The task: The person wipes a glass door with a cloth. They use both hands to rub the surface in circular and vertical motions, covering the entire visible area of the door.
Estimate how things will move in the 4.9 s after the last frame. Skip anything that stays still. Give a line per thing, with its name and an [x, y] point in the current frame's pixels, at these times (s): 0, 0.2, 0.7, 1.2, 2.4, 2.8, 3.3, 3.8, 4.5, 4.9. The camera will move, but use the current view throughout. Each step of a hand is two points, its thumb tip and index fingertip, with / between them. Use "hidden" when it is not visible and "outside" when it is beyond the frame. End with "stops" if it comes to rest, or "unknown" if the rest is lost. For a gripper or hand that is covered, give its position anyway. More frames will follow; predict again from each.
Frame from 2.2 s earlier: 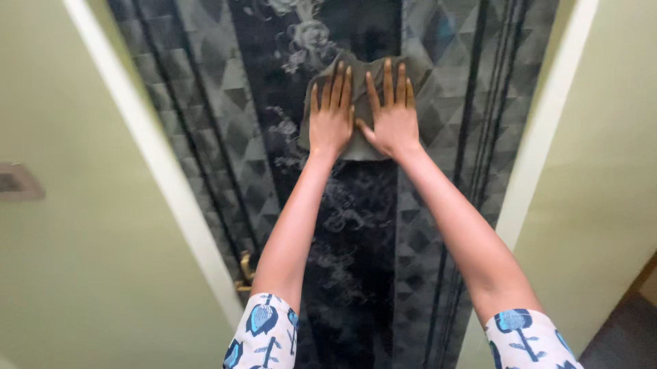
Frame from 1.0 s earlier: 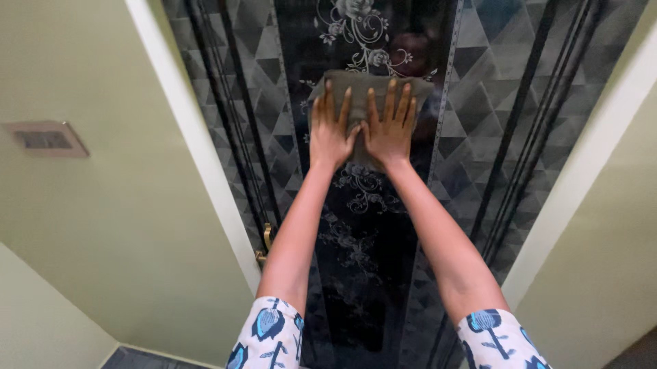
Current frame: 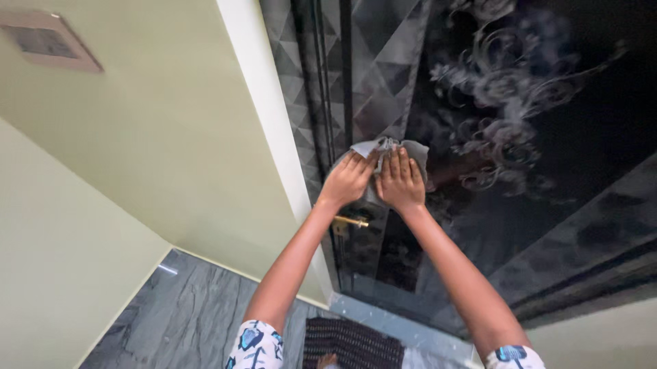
grey cloth: [382, 166] [358, 170] [349, 207] [387, 217] outside [610, 263] [616, 300] [649, 283] [642, 288] outside
left hand: [368, 175]/[374, 152] [355, 178]/[356, 155] [353, 219]/[351, 196] [398, 231]/[408, 207] outside [621, 268]/[637, 251] [641, 318]/[641, 291] outside [640, 301]/[644, 272] outside
right hand: [378, 171]/[388, 148] [364, 174]/[373, 153] [341, 208]/[359, 195] [371, 217]/[394, 213] outside [598, 271]/[628, 270] [593, 310]/[635, 303] [645, 305]/outside outside outside

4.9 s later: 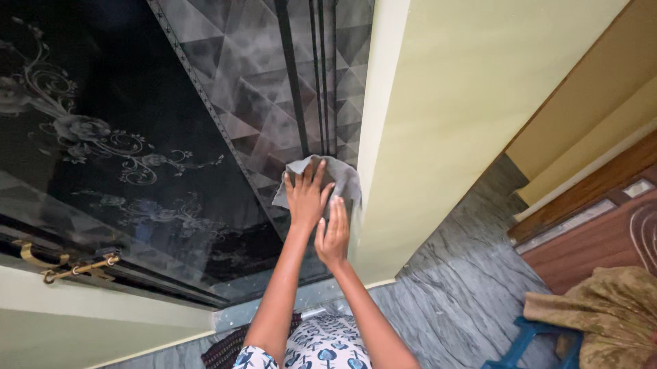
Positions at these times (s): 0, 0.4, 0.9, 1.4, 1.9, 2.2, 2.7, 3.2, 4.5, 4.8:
grey cloth: [318, 184] [319, 180] [316, 193] [289, 192] [282, 198] [289, 188] [293, 171] [265, 73] [251, 39] [254, 30]
left hand: [332, 186]/[321, 162] [331, 184]/[327, 162] [318, 204]/[314, 185] [301, 190]/[297, 170] [284, 206]/[286, 188] [286, 205]/[284, 183] [295, 187]/[290, 170] [268, 97]/[246, 78] [261, 66]/[239, 29] [260, 65]/[239, 35]
right hand: [324, 217]/[337, 198] [324, 190]/[351, 176] [314, 197]/[332, 184] [291, 192]/[318, 184] [276, 201]/[288, 187] [276, 188]/[288, 173] [283, 168]/[300, 151] [241, 63]/[250, 23] [212, 30]/outside [212, 26]/outside

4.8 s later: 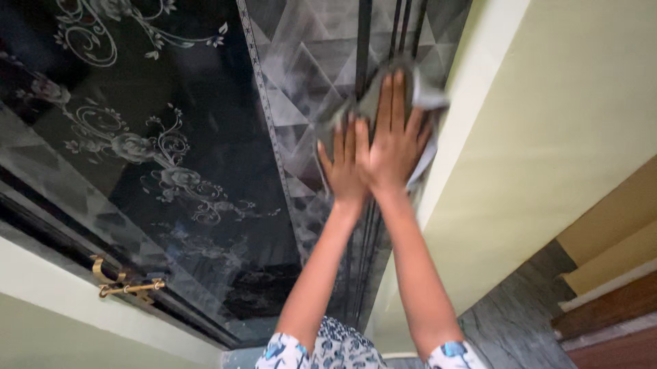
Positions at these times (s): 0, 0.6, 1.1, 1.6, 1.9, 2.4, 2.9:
grey cloth: [382, 125] [361, 240] [364, 107] [377, 162] [357, 232] [360, 208] [374, 112]
left hand: [369, 150]/[358, 124] [366, 263]/[354, 238] [365, 133]/[352, 99] [367, 176]/[358, 158] [358, 238]/[351, 222] [352, 219]/[337, 201] [370, 137]/[348, 98]
right hand: [357, 123]/[389, 85] [350, 242]/[365, 223] [331, 106]/[364, 67] [359, 161]/[375, 130] [345, 233]/[355, 213] [337, 206]/[345, 185] [387, 109]/[402, 71]

